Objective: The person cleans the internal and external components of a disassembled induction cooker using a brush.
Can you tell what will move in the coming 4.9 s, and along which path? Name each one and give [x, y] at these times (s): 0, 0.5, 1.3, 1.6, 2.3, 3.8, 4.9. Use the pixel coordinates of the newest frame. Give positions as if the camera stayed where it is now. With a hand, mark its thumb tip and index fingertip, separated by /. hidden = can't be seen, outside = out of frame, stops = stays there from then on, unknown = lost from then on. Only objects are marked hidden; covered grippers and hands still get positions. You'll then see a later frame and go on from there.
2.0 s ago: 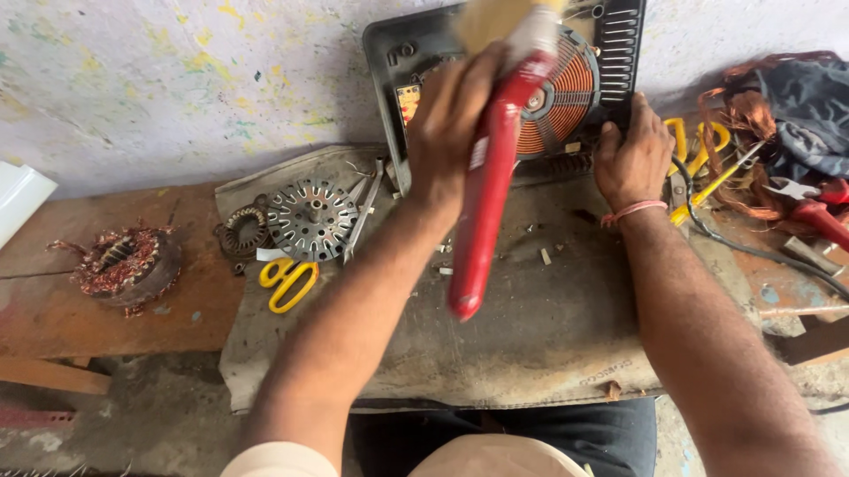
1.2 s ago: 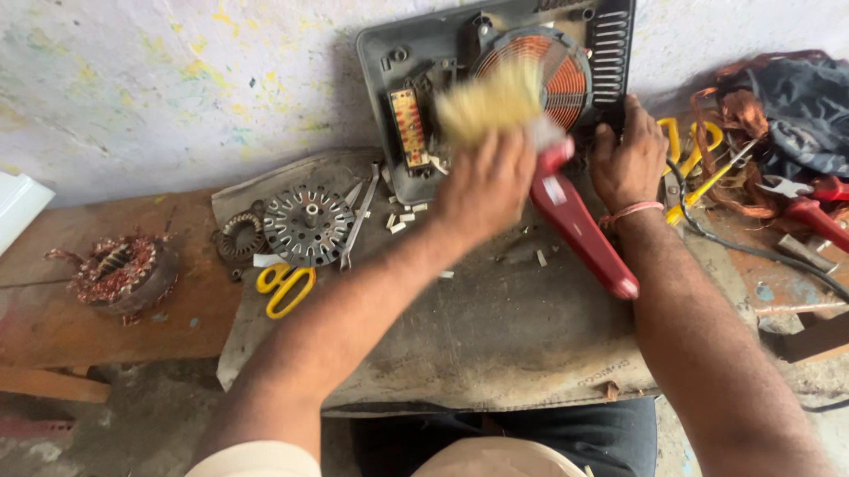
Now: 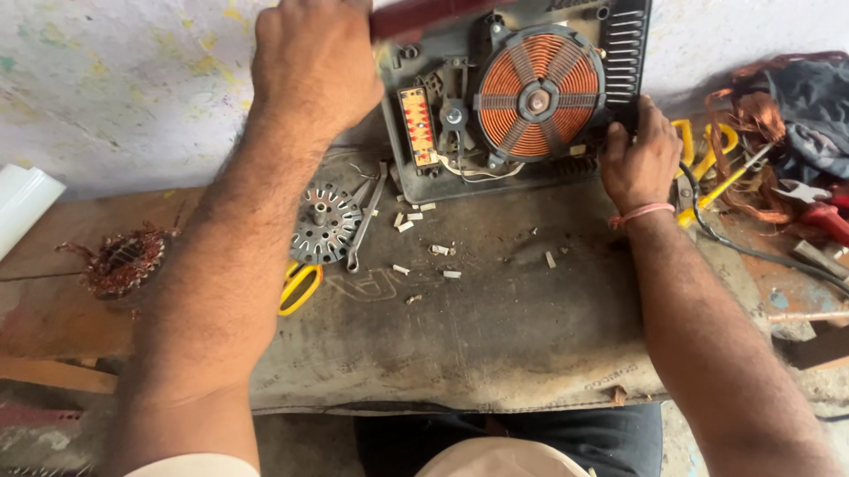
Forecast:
red-handled paintbrush: [405, 16] [387, 8] [306, 44] [489, 249] [522, 273] [434, 185] [445, 137]
left hand: [365, 60]/[354, 12] [364, 54]/[358, 15] [326, 58]/[316, 43] [467, 239]/[458, 221] [252, 217]/[284, 185] [394, 130]/[394, 121] [395, 138]/[396, 126]
right hand: [617, 130]/[645, 98] [619, 132]/[647, 102] [613, 114]/[647, 82] [487, 271]/[485, 206] [498, 316]/[491, 300] [411, 187]/[413, 148] [416, 142]/[412, 97]

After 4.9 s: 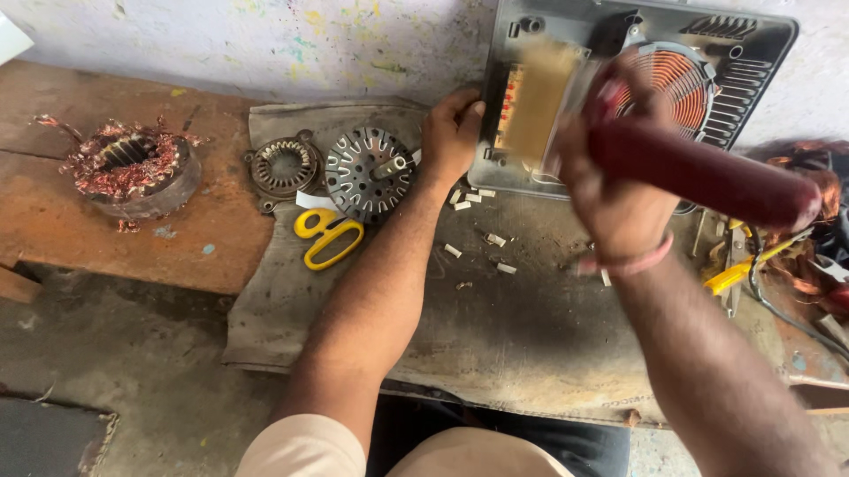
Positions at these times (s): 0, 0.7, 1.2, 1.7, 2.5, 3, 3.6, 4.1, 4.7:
red-handled paintbrush: [617, 133] [549, 155] [552, 181] [564, 175] [543, 184] [563, 177] [653, 155] [539, 248] [487, 56]
left hand: [477, 110]/[478, 97] [473, 102]/[472, 87] [472, 102]/[471, 85] [471, 106]/[472, 90] [473, 108]/[473, 90] [471, 111]/[471, 94] [482, 117]/[490, 70] [566, 264]/[533, 185] [525, 53]/outside
right hand: [577, 128]/[594, 76] [514, 149]/[533, 103] [520, 184]/[544, 149] [525, 171]/[558, 121] [519, 187]/[549, 136] [522, 179]/[558, 130] [596, 160]/[662, 101] [529, 320]/[550, 239] [736, 163]/[739, 148]

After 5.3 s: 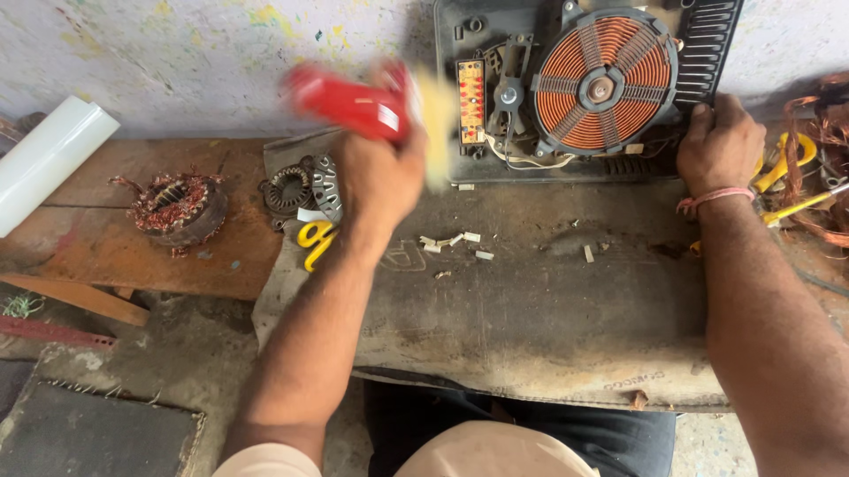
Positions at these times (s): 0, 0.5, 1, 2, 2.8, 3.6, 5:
red-handled paintbrush: [382, 109] [425, 141] [422, 138] [462, 187] [491, 163] [496, 158] [577, 301]
left hand: [416, 123]/[381, 76] [439, 171]/[432, 143] [431, 164]/[427, 142] [451, 198]/[485, 165] [470, 180]/[474, 172] [451, 192]/[445, 174] [542, 294]/[527, 268]
right hand: [705, 109]/[705, 113] [704, 114]/[702, 113] [696, 113]/[699, 114] [701, 111]/[703, 111] [702, 112]/[704, 108] [702, 113]/[705, 111] [804, 224]/[770, 208]

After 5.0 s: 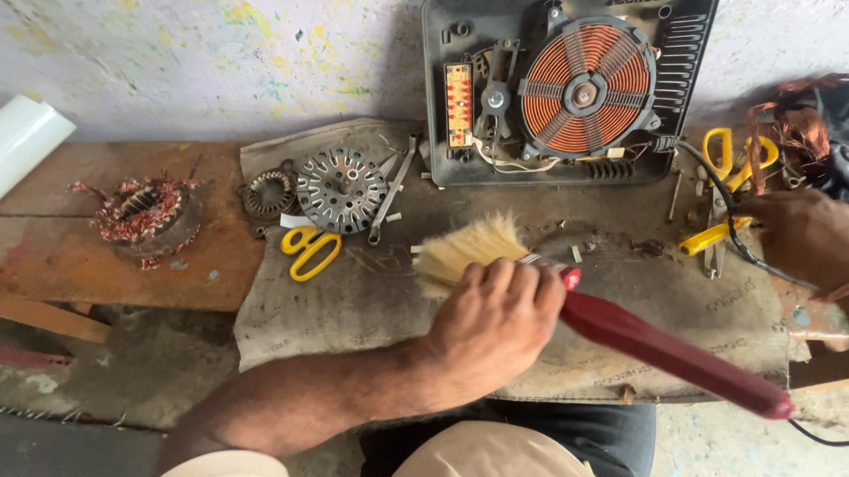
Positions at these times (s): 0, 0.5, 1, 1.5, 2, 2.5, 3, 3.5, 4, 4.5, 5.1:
red-handled paintbrush: [577, 302] [457, 281] [481, 265] [479, 274] [474, 272] [482, 274] stops
yellow screwdriver: [730, 228] [762, 201] [809, 173] [605, 230] [594, 229] [604, 244] [598, 229] [642, 230] [707, 208] [691, 209] [705, 202]
left hand: [547, 296]/[532, 271] [441, 289]/[453, 245] [469, 281]/[479, 237] [472, 317]/[468, 247] [468, 319]/[465, 247] [441, 187]/[416, 147] [445, 166]/[409, 131] [444, 172]/[421, 136] [443, 175]/[426, 137] [443, 178]/[425, 139] [443, 182]/[425, 141]
right hand: [763, 225]/[733, 210] [771, 212]/[771, 185] [848, 246]/[815, 209] [590, 216]/[592, 206] [579, 217]/[575, 208] [597, 227]/[593, 219] [587, 223]/[594, 216] [619, 221]/[629, 210] [679, 203]/[678, 186] [689, 210]/[684, 190] [685, 204]/[688, 186]

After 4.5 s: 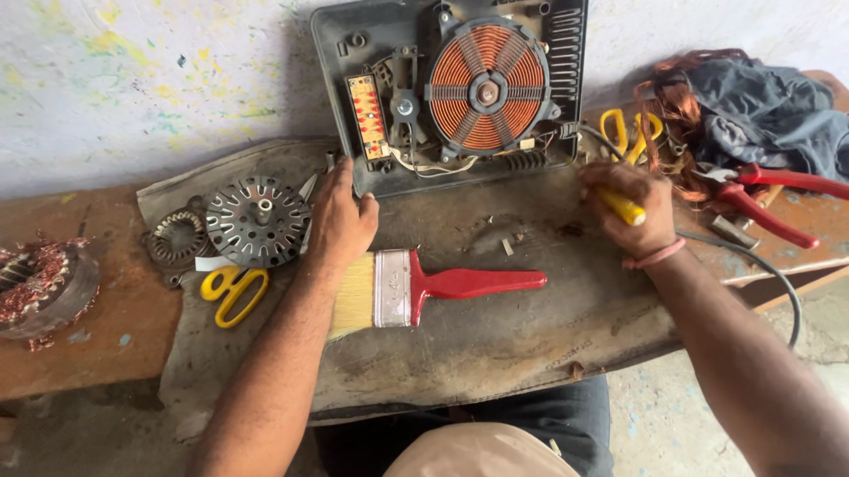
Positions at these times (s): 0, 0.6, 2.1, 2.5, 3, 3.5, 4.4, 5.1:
yellow screwdriver: [606, 193] [617, 185] [609, 192] [633, 179] [598, 204] [600, 198] [610, 187] [636, 191]
right hand: [604, 194]/[598, 177] [601, 189]/[601, 171] [600, 192]/[599, 175] [603, 186]/[606, 169] [585, 208]/[572, 190] [587, 203]/[581, 190] [601, 188]/[596, 173] [620, 184]/[621, 173]

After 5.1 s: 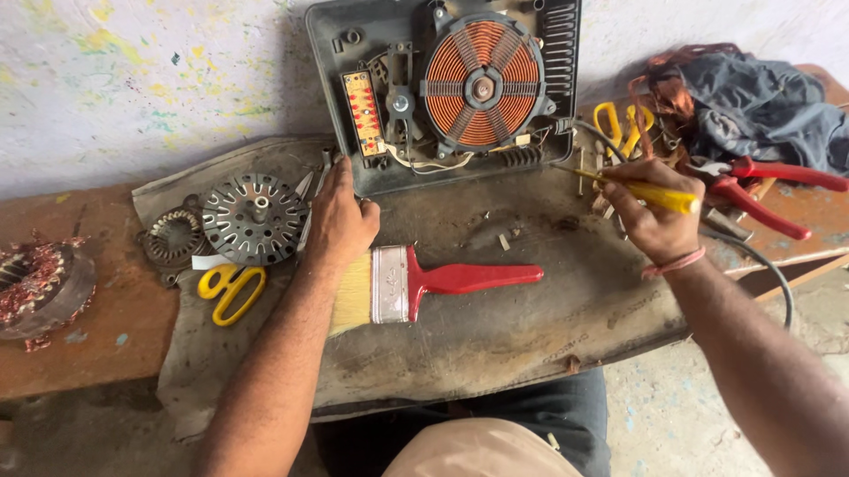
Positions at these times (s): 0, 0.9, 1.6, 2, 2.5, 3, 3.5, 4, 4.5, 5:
red-handled paintbrush: [419, 281] [419, 281] [419, 281] [419, 281] [419, 281] [419, 281] [419, 281] [418, 282] [546, 246] [681, 115]
yellow screwdriver: [626, 187] [615, 176] [611, 196] [615, 178] [607, 183] [624, 179] [705, 126] [670, 138] stops
left hand: [369, 203]/[339, 158] [368, 204]/[339, 159] [371, 206]/[339, 158] [371, 203]/[341, 158] [370, 204]/[340, 158] [370, 206]/[338, 160] [377, 198]/[350, 152] [407, 335]/[432, 242] [545, 307]/[547, 188] [324, 100]/[278, 82]
right hand: [611, 180]/[611, 170] [595, 174]/[594, 162] [597, 188]/[600, 174] [600, 177]/[599, 162] [593, 182]/[594, 164] [596, 174]/[594, 165] [691, 129]/[691, 127] [597, 198]/[594, 196] [517, 332]/[512, 222] [628, 114]/[668, 59]

